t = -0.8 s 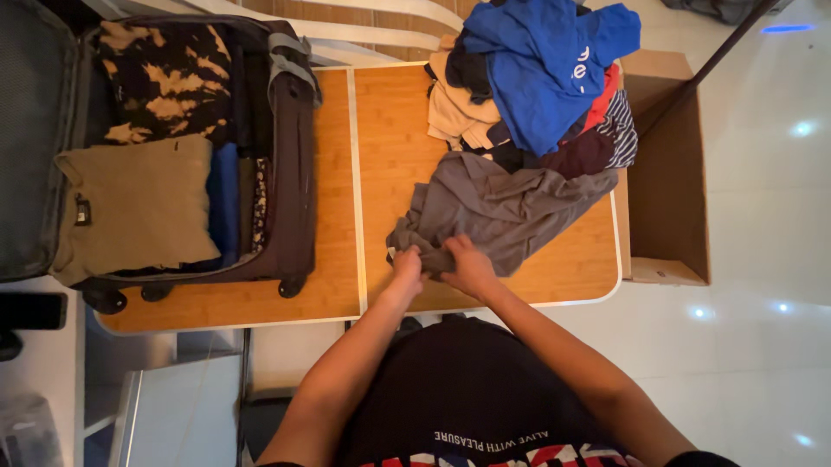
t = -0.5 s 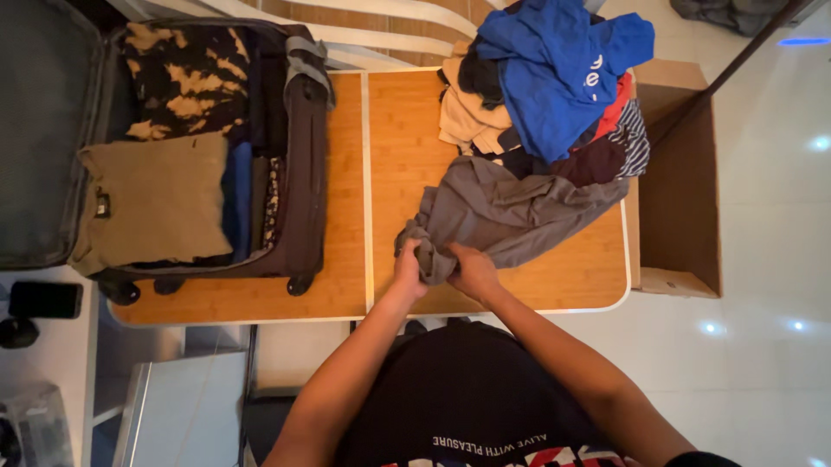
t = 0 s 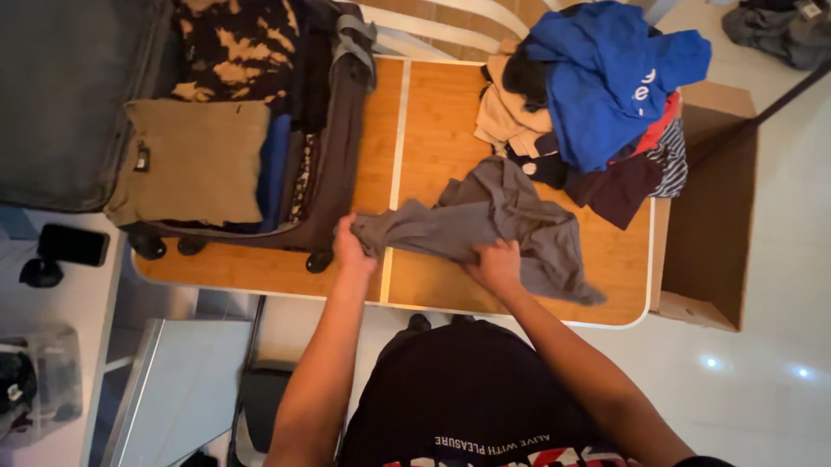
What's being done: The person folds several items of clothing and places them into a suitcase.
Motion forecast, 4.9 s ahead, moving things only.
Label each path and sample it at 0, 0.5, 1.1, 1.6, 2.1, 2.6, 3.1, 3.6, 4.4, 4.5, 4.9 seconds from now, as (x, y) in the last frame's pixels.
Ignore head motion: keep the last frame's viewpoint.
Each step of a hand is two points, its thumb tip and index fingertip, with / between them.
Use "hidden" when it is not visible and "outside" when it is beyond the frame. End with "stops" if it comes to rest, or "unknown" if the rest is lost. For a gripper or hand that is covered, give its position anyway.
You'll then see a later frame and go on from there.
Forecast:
gray t-shirt: (487, 227) (450, 214) (436, 199) (434, 203) (428, 205) (432, 206) (433, 208) (428, 212) (439, 218) (444, 226) (469, 229)
left hand: (352, 216)/(363, 214) (350, 205)/(349, 197) (379, 264)/(380, 262) (365, 261)/(360, 266) (359, 265)/(363, 265) (351, 257)/(352, 256) (403, 258)/(396, 253) (458, 270)/(449, 256) (462, 272)/(459, 266) (463, 272)/(459, 266) (468, 294)/(468, 280)
right hand: (466, 267)/(474, 257) (511, 197)/(507, 178) (493, 235)/(491, 223) (423, 257)/(433, 227) (413, 251)/(423, 223) (405, 273)/(403, 256) (469, 237)/(469, 236) (520, 217)/(519, 217) (574, 204)/(573, 206) (601, 203)/(600, 204) (618, 249)/(630, 242)

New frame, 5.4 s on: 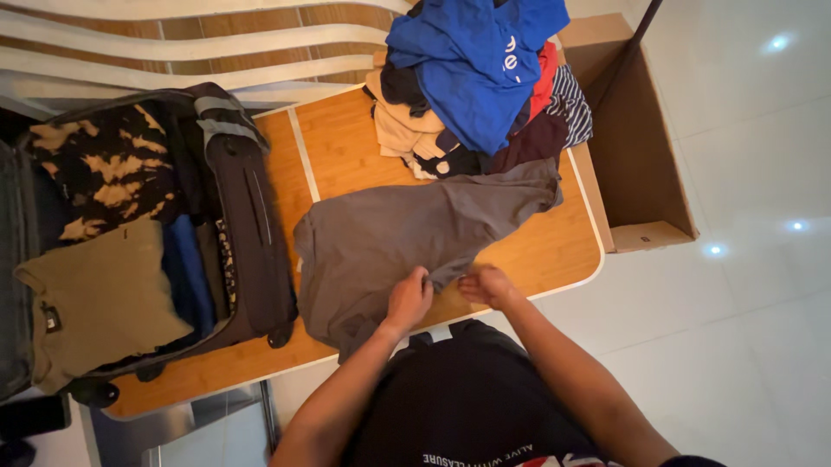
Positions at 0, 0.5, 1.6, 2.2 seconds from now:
left hand: (429, 281)/(425, 275) (436, 297)/(427, 280) (446, 283)/(442, 279) (425, 307)/(416, 302)
right hand: (473, 268)/(460, 274) (477, 254)/(461, 244) (496, 231)/(489, 226) (520, 233)/(501, 224)

